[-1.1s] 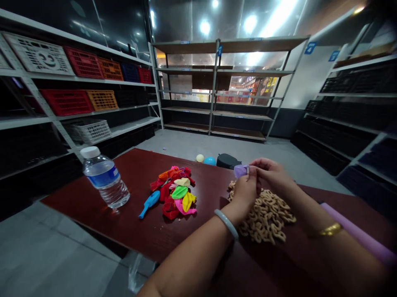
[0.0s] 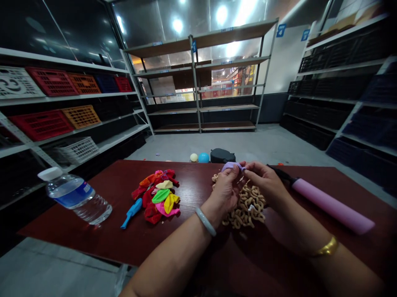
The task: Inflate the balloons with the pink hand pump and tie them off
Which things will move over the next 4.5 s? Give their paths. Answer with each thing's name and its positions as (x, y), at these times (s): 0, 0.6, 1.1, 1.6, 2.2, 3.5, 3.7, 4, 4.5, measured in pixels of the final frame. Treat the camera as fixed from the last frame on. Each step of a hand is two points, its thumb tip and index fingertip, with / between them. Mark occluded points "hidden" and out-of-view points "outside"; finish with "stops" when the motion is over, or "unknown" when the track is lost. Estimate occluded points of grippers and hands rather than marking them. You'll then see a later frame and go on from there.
light purple balloon: (231, 167) (216, 167) (206, 161) (211, 160) (212, 159) (208, 158) (205, 160) (181, 159) (172, 149)
pink hand pump with black nozzle: (323, 200) (305, 191) (262, 171) (251, 180) (250, 179) (250, 179) (248, 180) (242, 178) (242, 179)
left hand: (237, 164)/(242, 165) (219, 164)/(221, 164) (203, 158)/(205, 159) (209, 156)/(213, 158) (218, 155)/(221, 159) (210, 153)/(222, 153) (214, 154)/(218, 160) (192, 149)/(193, 157) (190, 151)/(195, 157)
right hand: (242, 171)/(245, 174) (273, 173)/(279, 169) (259, 176)/(258, 160) (246, 185)/(243, 168) (244, 185)/(242, 167) (244, 184)/(241, 166) (242, 186)/(239, 167) (243, 185)/(243, 170) (242, 188)/(244, 176)

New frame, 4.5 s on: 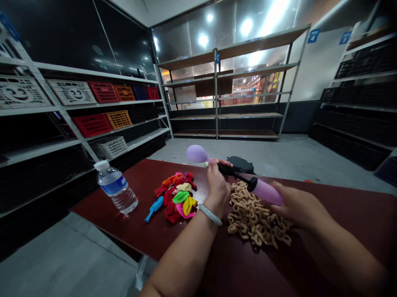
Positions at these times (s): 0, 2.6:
light purple balloon: (197, 153) (191, 160)
pink hand pump with black nozzle: (265, 191) (253, 191)
left hand: (213, 157)/(217, 162) (210, 156)/(208, 169)
right hand: (265, 201)/(268, 189) (264, 203)/(252, 183)

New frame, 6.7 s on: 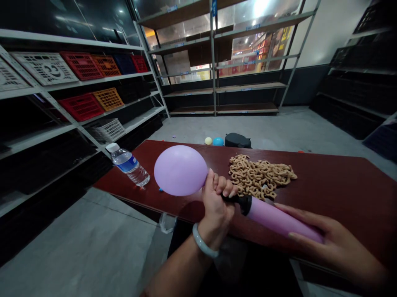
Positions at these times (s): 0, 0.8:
light purple balloon: (181, 170) (155, 151)
left hand: (214, 169)/(215, 187) (197, 152)/(199, 171)

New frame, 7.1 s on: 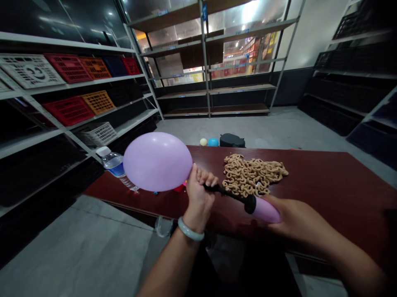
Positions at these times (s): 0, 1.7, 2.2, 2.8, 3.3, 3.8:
light purple balloon: (158, 162) (196, 162) (188, 178) (187, 174) (183, 166) (203, 158)
pink hand pump with black nozzle: (263, 210) (320, 188) (342, 205) stops
left hand: (198, 163)/(198, 180) (225, 173)/(238, 168) (222, 183)/(226, 172) (228, 190)/(229, 183) (217, 180)/(219, 179) (216, 180)/(217, 186)
right hand: (266, 221)/(260, 210) (298, 187)/(306, 185) (224, 197)/(223, 194) (232, 189)/(228, 192) (223, 183)/(221, 187) unknown

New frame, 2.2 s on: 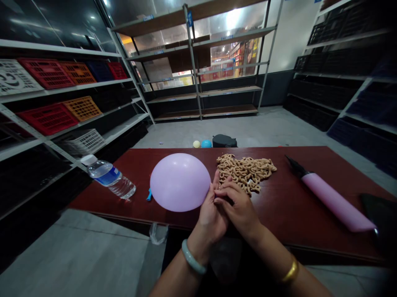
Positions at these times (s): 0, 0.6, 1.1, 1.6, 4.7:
light purple balloon: (180, 181) (179, 178) (174, 170) (194, 160) (230, 132)
left hand: (214, 183)/(217, 173) (220, 190)/(221, 183) (209, 181)/(211, 180) (208, 181)/(210, 187) (224, 143)/(225, 151)
right hand: (217, 197)/(215, 194) (224, 188)/(220, 192) (215, 183)/(213, 187) unknown

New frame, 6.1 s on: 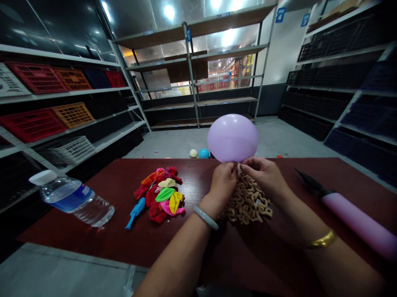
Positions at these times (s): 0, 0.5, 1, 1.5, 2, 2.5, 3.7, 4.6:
light purple balloon: (233, 139) (235, 126) (236, 130) (228, 136) (229, 137) (236, 124) (226, 128) (233, 139)
left hand: (237, 167)/(241, 172) (238, 162)/(243, 165) (234, 161)/(238, 165) (242, 164)/(245, 166) (247, 165)/(249, 169) (243, 164)/(245, 170) (243, 163)/(245, 171) (253, 170)/(252, 180)
right hand: (241, 166)/(241, 167) (244, 164)/(242, 162) (238, 169)/(236, 170) (239, 167)/(242, 167) (243, 166)/(248, 169) (243, 165)/(247, 166) (241, 165)/(240, 167) (259, 153)/(260, 158)

